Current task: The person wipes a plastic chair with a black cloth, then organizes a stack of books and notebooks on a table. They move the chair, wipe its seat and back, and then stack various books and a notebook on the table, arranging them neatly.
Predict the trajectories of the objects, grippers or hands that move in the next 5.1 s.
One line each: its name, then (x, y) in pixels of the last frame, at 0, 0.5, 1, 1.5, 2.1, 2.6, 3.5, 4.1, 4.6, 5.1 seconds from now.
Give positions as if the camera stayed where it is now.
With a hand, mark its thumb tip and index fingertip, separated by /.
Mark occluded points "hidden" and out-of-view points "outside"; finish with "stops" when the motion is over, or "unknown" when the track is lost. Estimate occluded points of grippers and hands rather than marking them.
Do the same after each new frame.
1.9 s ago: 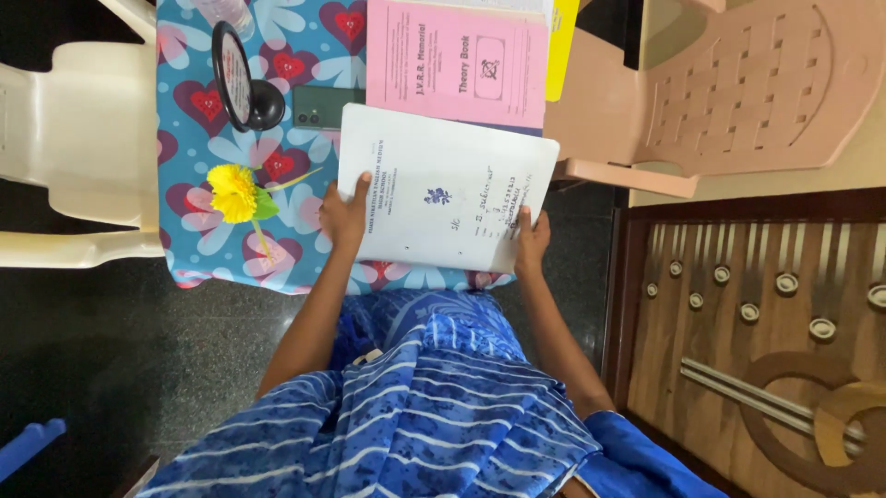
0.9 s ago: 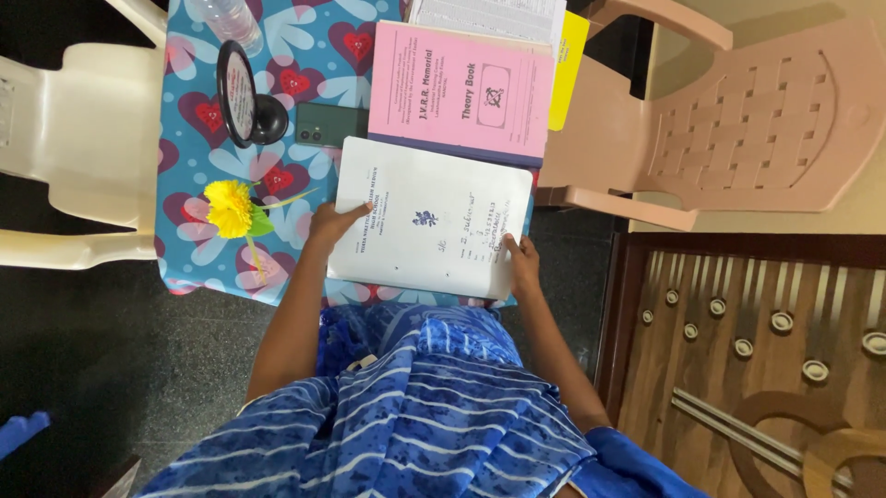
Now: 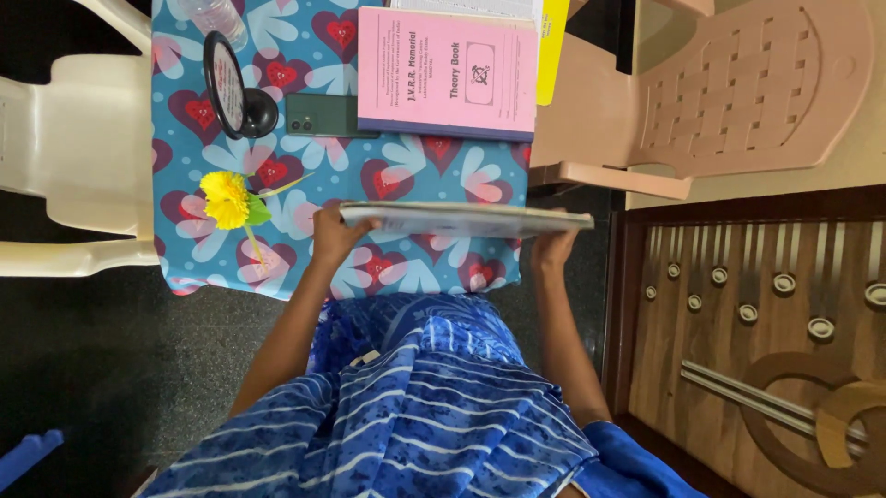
white school notebooks: (464, 220) (463, 249) (454, 215) (433, 217) (428, 214) (428, 216) (438, 165) stops
pink Theory Book: (447, 75) (447, 75) (447, 75) (447, 75) (447, 75) (447, 75) (447, 75) (455, 63) (454, 80) (443, 191)
left hand: (378, 220)/(368, 208) (377, 253)/(380, 233) (390, 229)/(372, 220) (380, 219)/(355, 214) (376, 216)/(347, 215) (378, 224)/(340, 206) (383, 143)/(348, 115) (381, 122)/(358, 112) (380, 105)/(367, 126) (373, 223)/(356, 229)
right hand: (592, 219)/(558, 212) (569, 231)/(548, 242) (556, 230)/(536, 235) (519, 227)/(519, 229) (510, 242)/(517, 233) (507, 249)/(519, 236) (518, 157)/(539, 146) (517, 122)/(537, 122) (535, 105)/(532, 124) (528, 221)/(522, 232)

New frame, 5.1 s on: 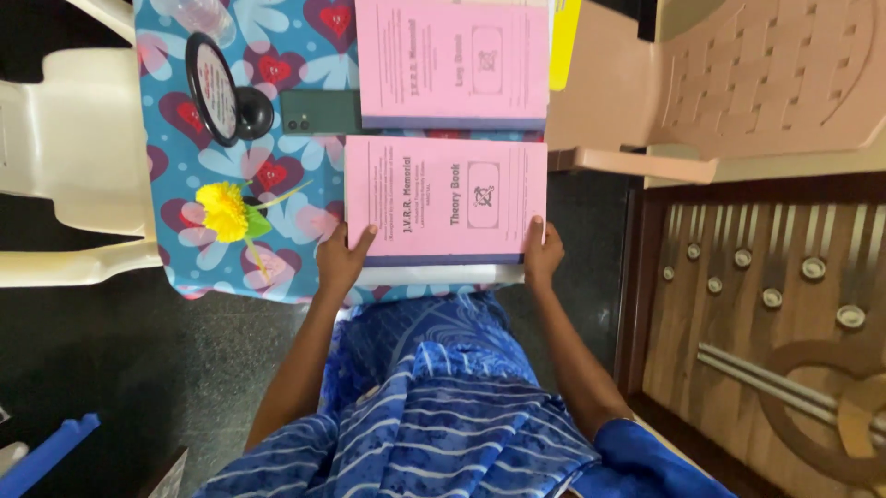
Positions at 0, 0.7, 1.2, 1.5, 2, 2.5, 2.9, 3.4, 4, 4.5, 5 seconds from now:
pink Theory Book: (446, 201) (440, 223) (439, 223) (441, 224) (440, 222) (444, 280) stops
pink Log Book: (454, 61) (454, 61) (454, 61) (454, 61) (454, 61) (454, 61) (475, 27) (467, 73) (449, 212) (447, 219) (441, 206)
left hand: (374, 229)/(358, 234) (378, 249)/(351, 261) (376, 253)/(346, 261) (373, 254)/(348, 266) (425, 229)/(410, 192) (387, 168)/(358, 134) (386, 108)/(349, 90) (382, 115)/(361, 120) (377, 235)/(350, 242) (381, 252)/(350, 245) (377, 247)/(343, 236)
right hand: (538, 219)/(532, 229) (530, 250)/(535, 249) (527, 262)/(535, 259) (529, 265)/(535, 261) (414, 245)/(432, 208) (506, 157)/(529, 129) (540, 103)/(549, 97) (546, 112)/(544, 118) (532, 229)/(532, 231) (528, 241)/(539, 228) (519, 239)/(537, 229)

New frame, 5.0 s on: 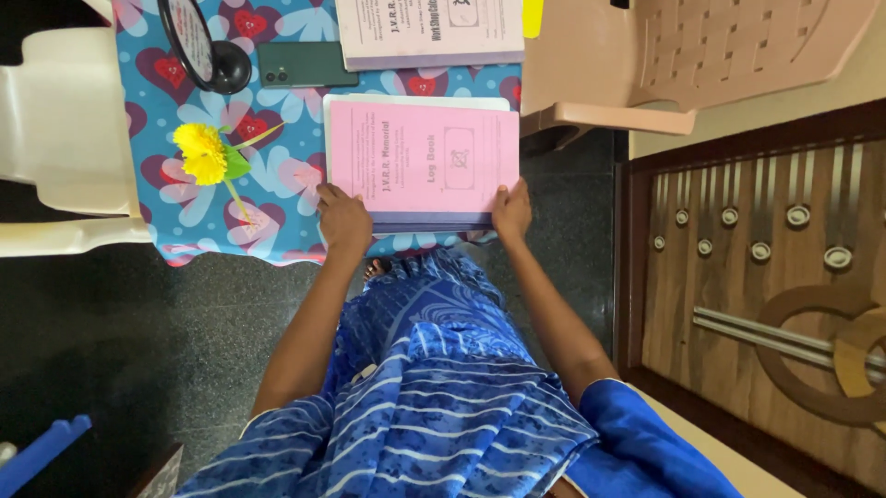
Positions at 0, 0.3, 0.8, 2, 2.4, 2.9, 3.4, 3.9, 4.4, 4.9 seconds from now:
pink Log Book: (424, 163) (424, 166) (424, 168) (428, 213) (428, 213) (428, 213) (428, 213) (428, 213) (428, 213) hidden
cream workshop calculation notebook: (431, 21) (431, 21) (431, 21) (426, 3) (430, 35) (433, 92) (429, 149) (428, 158) stops
left hand: (360, 197)/(325, 186) (368, 196)/(331, 195) (406, 189)/(372, 157) (361, 51)/(327, 49) (358, 55)/(340, 76) (350, 112)/(335, 119) (347, 175)/(332, 171) (355, 199)/(332, 184) (371, 194)/(337, 160) (438, 131)/(425, 97)
right hand: (502, 187)/(519, 177) (501, 186)/(518, 181) (468, 185)/(495, 158) (514, 33)/(519, 35) (521, 42)/(523, 68) (527, 119)/(527, 139) (515, 178)/(522, 184) (496, 210)/(522, 195) (487, 233)/(524, 184) (454, 238)/(438, 177)

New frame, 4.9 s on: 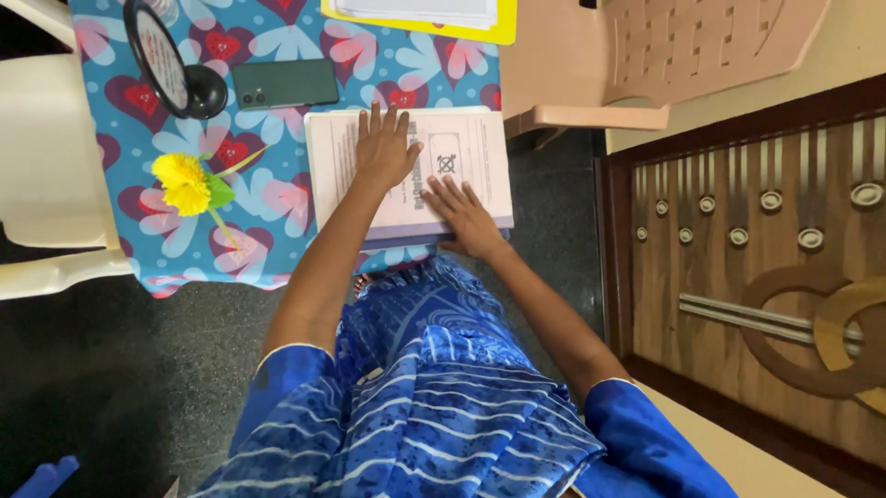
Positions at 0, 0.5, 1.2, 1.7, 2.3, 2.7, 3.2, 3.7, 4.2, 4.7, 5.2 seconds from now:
yellow elephant-print clipboard with papers: (422, 11) (422, 11) (422, 11) (422, 11) outside outside (356, 12) (248, 214) (182, 305) (383, 213) (386, 196)
left hand: (419, 145)/(403, 112) (425, 139)/(403, 127) (431, 141)/(403, 131) (432, 118)/(407, 99) (433, 122)/(412, 105) (412, 75)/(383, 56) (291, 98)/(331, 59) (296, 174)/(354, 139) (293, 185)/(355, 149) (311, 204)/(315, 186) (326, 216)/(325, 199)
right hand: (444, 250)/(423, 191) (436, 249)/(425, 200) (439, 247)/(428, 201) (477, 112)/(484, 87) outside/(492, 22) outside (483, 146)/(469, 128) (470, 259)/(494, 168) (472, 203)/(458, 194) (518, 179)/(509, 179) (495, 162)/(492, 157)

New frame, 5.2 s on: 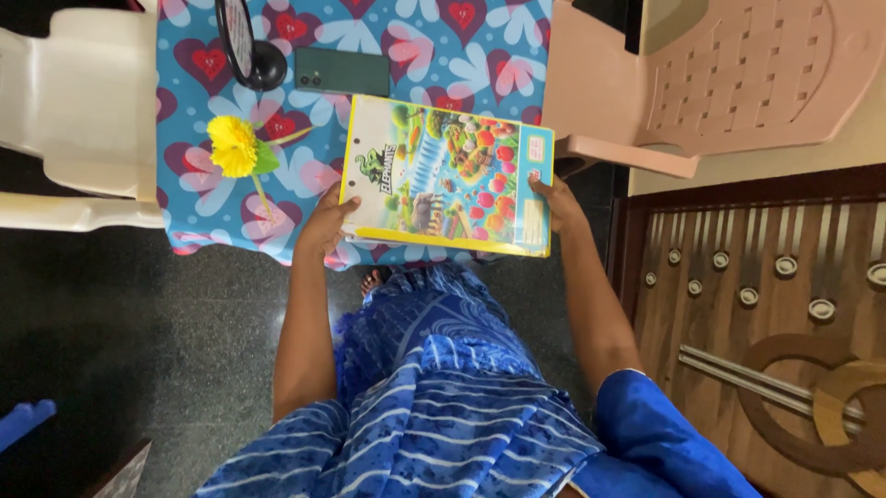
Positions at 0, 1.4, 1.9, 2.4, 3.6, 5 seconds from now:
yellow elephant-print clipboard with papers: (447, 174) (445, 176) (446, 177) (447, 178) (432, 170) (425, 179)
left hand: (360, 200)/(361, 184) (442, 191)/(424, 156) (422, 190)/(389, 152) (419, 192)/(384, 152) (489, 202)/(477, 170) (429, 228)/(416, 237)
right hand: (530, 178)/(527, 174) (446, 188)/(461, 157) (478, 192)/(504, 167) (482, 194)/(509, 169) (521, 261)/(509, 219) (483, 136)/(490, 124)

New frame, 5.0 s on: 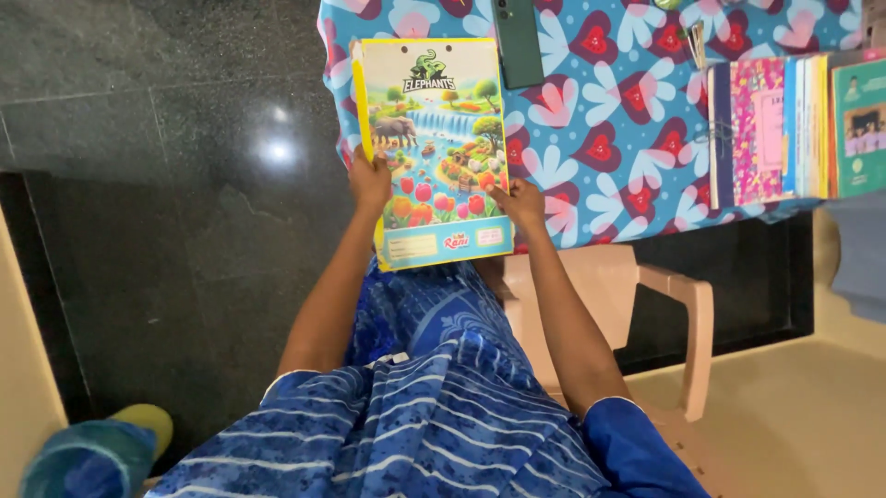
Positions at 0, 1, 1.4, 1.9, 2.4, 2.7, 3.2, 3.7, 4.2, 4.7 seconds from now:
peach plastic armchair: (609, 360) (609, 360) (609, 360) (609, 360) (609, 360) (595, 387) (590, 382) (584, 385) (553, 397) (508, 410)
left hand: (381, 155)/(369, 144) (383, 158)/(358, 139) (445, 168)/(431, 127) (510, 195)/(513, 144) (561, 324)/(586, 309) (533, 336)/(529, 323) (512, 357)/(519, 327) (498, 348)/(508, 320) (461, 337)/(481, 312) (408, 349)/(435, 323)
right hand: (487, 187)/(501, 196) (493, 178)/(505, 170) (447, 184)/(478, 150) (519, 208)/(561, 188) (680, 353)/(716, 359) (694, 428)/(723, 435) (724, 461)/(739, 474) (715, 468)/(730, 483) outside outside

